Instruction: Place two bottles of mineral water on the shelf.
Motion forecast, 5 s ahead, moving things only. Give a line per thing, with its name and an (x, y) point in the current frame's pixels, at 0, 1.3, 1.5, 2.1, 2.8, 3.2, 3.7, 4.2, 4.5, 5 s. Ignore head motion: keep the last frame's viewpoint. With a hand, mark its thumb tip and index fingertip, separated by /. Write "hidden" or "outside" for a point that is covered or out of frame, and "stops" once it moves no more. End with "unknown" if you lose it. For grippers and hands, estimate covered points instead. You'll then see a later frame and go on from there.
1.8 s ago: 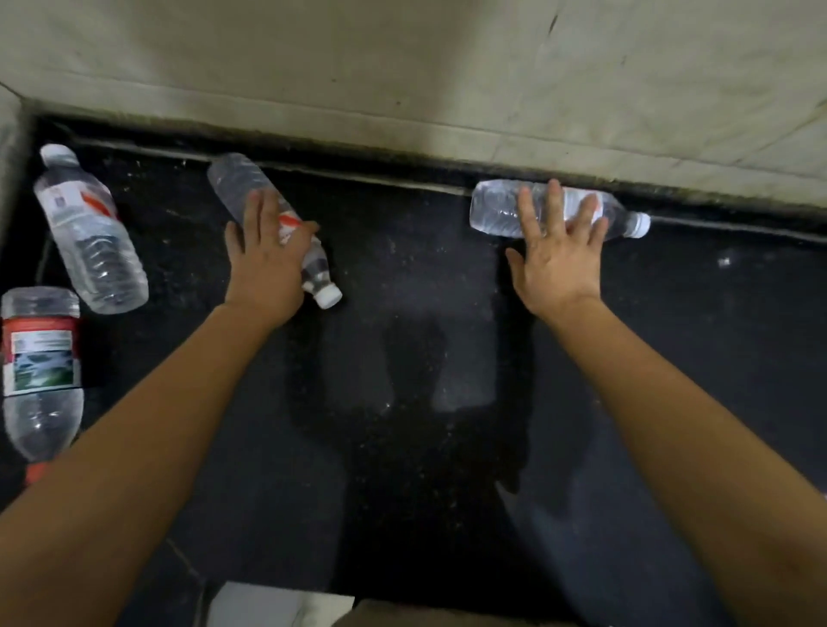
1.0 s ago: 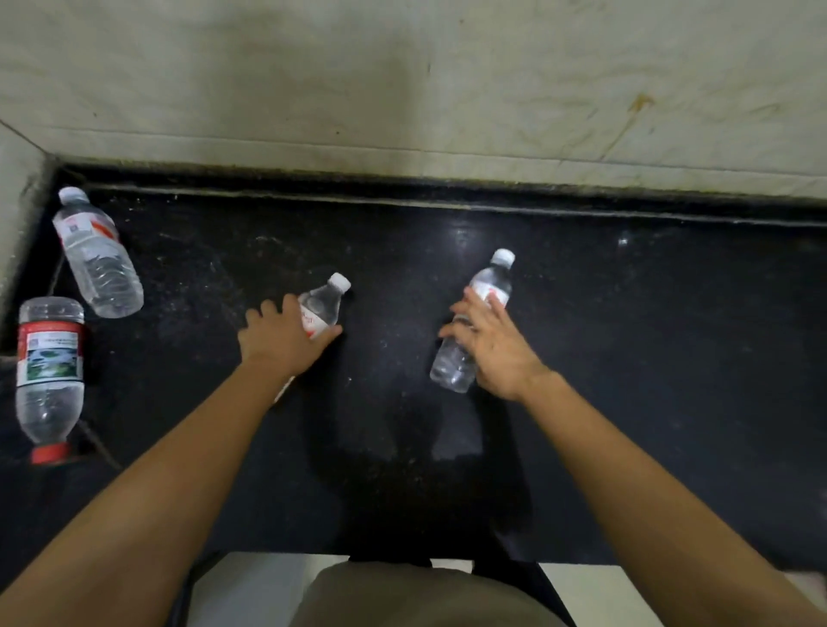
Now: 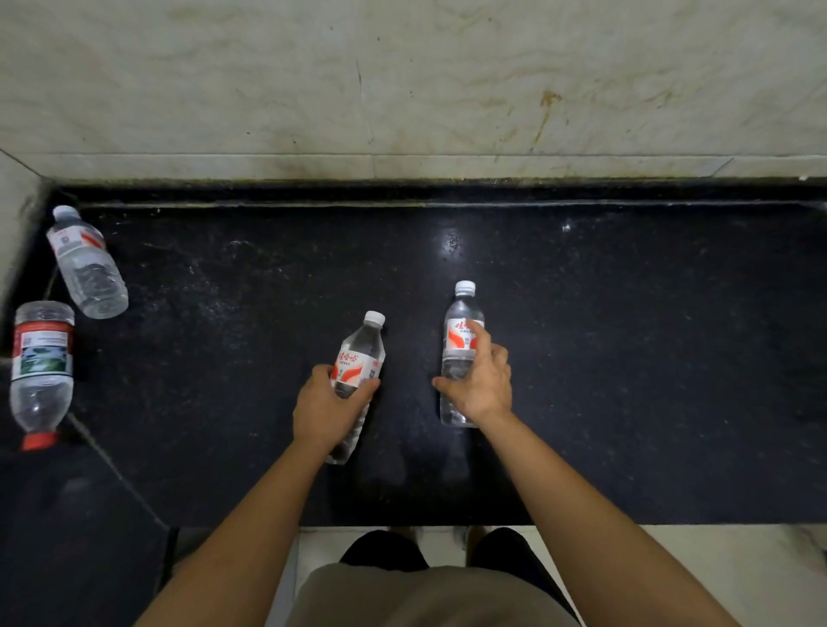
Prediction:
clear water bottle with white cap: (354, 385) (436, 381) (635, 379) hidden hidden outside outside outside outside outside
clear water bottle with white cap: (461, 356) (543, 460) (785, 534) hidden hidden outside outside outside outside outside
left hand: (375, 381)/(337, 375) (465, 374)/(432, 363) (664, 387)/(607, 338) unknown
right hand: (436, 381)/(472, 323) (523, 435)/(574, 409) (734, 485)/outside unknown

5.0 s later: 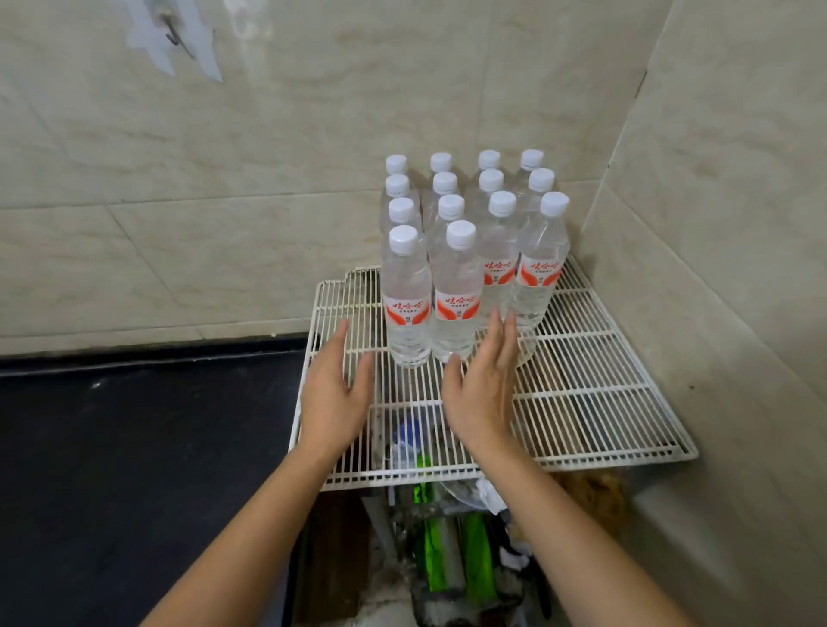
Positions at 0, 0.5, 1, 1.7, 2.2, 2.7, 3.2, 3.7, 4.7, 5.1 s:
left hand: (369, 353)/(344, 316) outside outside outside outside outside outside outside outside outside
right hand: (453, 350)/(498, 304) (136, 445)/(148, 375) outside outside outside outside outside outside outside outside

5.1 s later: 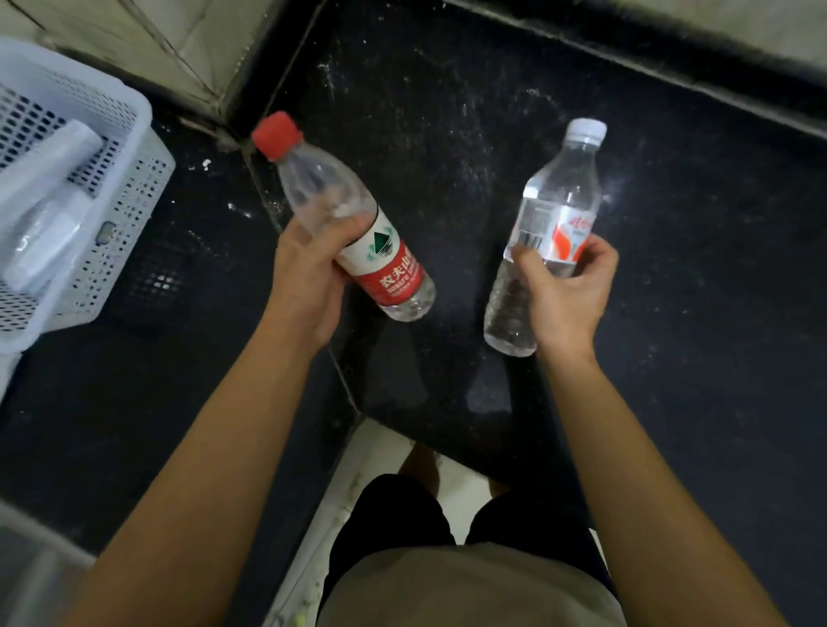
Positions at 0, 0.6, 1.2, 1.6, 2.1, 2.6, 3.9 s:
clear water bottle with white cap: (545, 240) (697, 292) outside hidden hidden hidden hidden
water bottle with red cap: (351, 225) (474, 250) outside hidden hidden hidden hidden
left hand: (368, 220)/(363, 201) (485, 170)/(499, 212) unknown
right hand: (518, 248)/(568, 237) (655, 265)/(701, 253) unknown

